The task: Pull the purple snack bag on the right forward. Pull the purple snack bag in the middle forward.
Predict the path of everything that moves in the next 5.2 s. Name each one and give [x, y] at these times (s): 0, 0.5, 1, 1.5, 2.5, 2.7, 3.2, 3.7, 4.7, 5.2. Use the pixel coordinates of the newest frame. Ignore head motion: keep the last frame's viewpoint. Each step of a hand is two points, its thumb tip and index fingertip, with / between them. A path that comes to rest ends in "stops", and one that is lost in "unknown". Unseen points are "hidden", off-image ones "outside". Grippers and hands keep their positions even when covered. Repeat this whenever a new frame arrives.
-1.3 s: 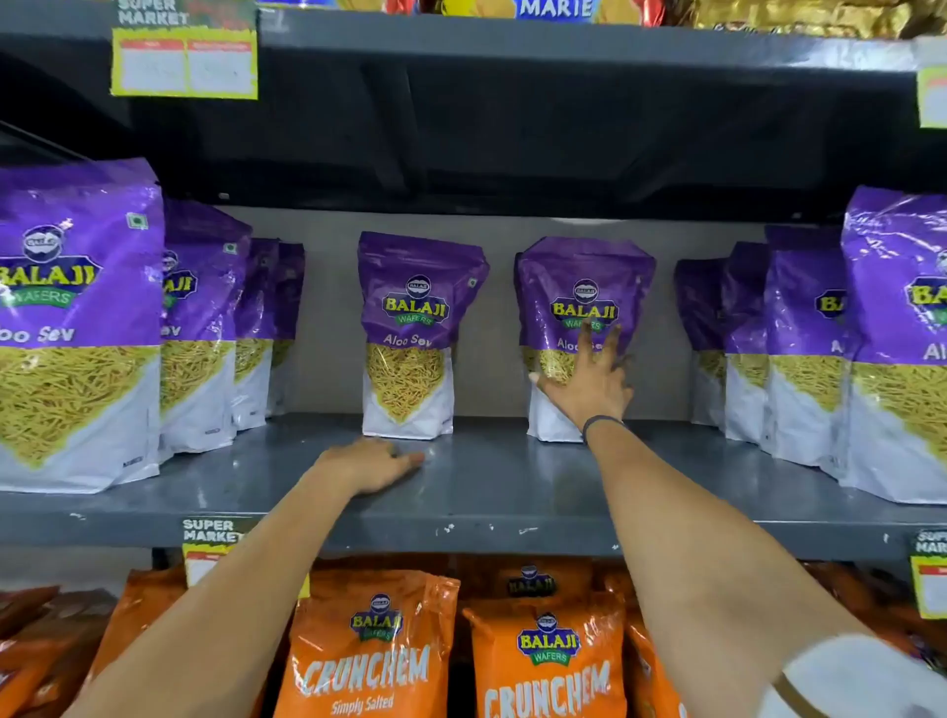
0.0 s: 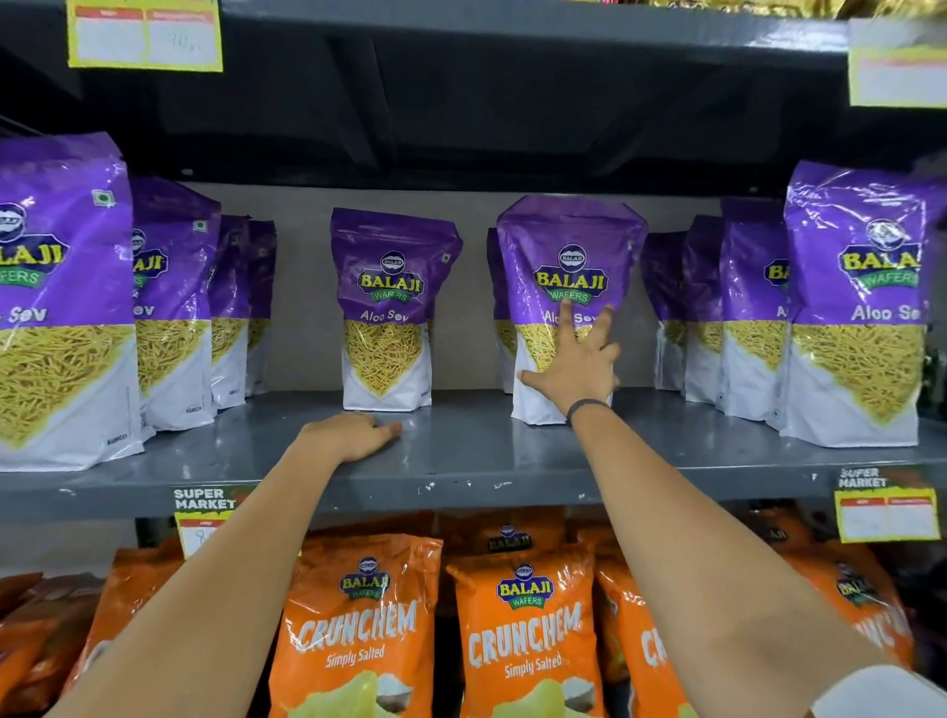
purple Aloo Sev snack bag: [568, 311] [588, 309] [600, 310] stops
left hand: [399, 422]/[374, 424] [399, 422]/[376, 429] [398, 422]/[375, 422] [398, 422]/[376, 421] [287, 410]/[268, 399] [293, 424]/[285, 421] [295, 423]/[295, 424] [295, 423]/[295, 426] [290, 423]/[289, 425] [292, 426]/[285, 433]
right hand: [519, 375]/[567, 301] [534, 384]/[589, 298] [542, 388]/[601, 296] [542, 392]/[605, 296] [368, 319]/[398, 257] [338, 331]/[379, 276] [339, 369]/[380, 296] [341, 369]/[379, 299] [322, 383]/[368, 292] [307, 397]/[354, 290]

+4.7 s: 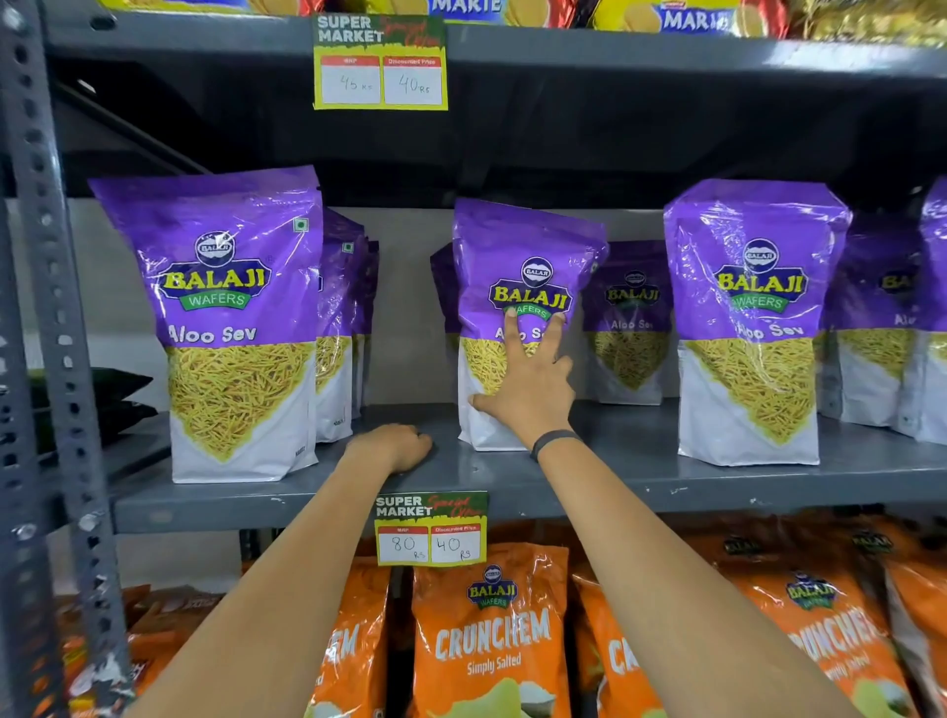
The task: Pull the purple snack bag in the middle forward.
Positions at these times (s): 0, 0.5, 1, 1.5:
purple Aloo Sev snack bag: [522, 324] [533, 325] [544, 325] [542, 325]
right hand: [470, 395]/[515, 308] [478, 408]/[524, 306] [478, 414]/[532, 299] [523, 453]/[516, 382]

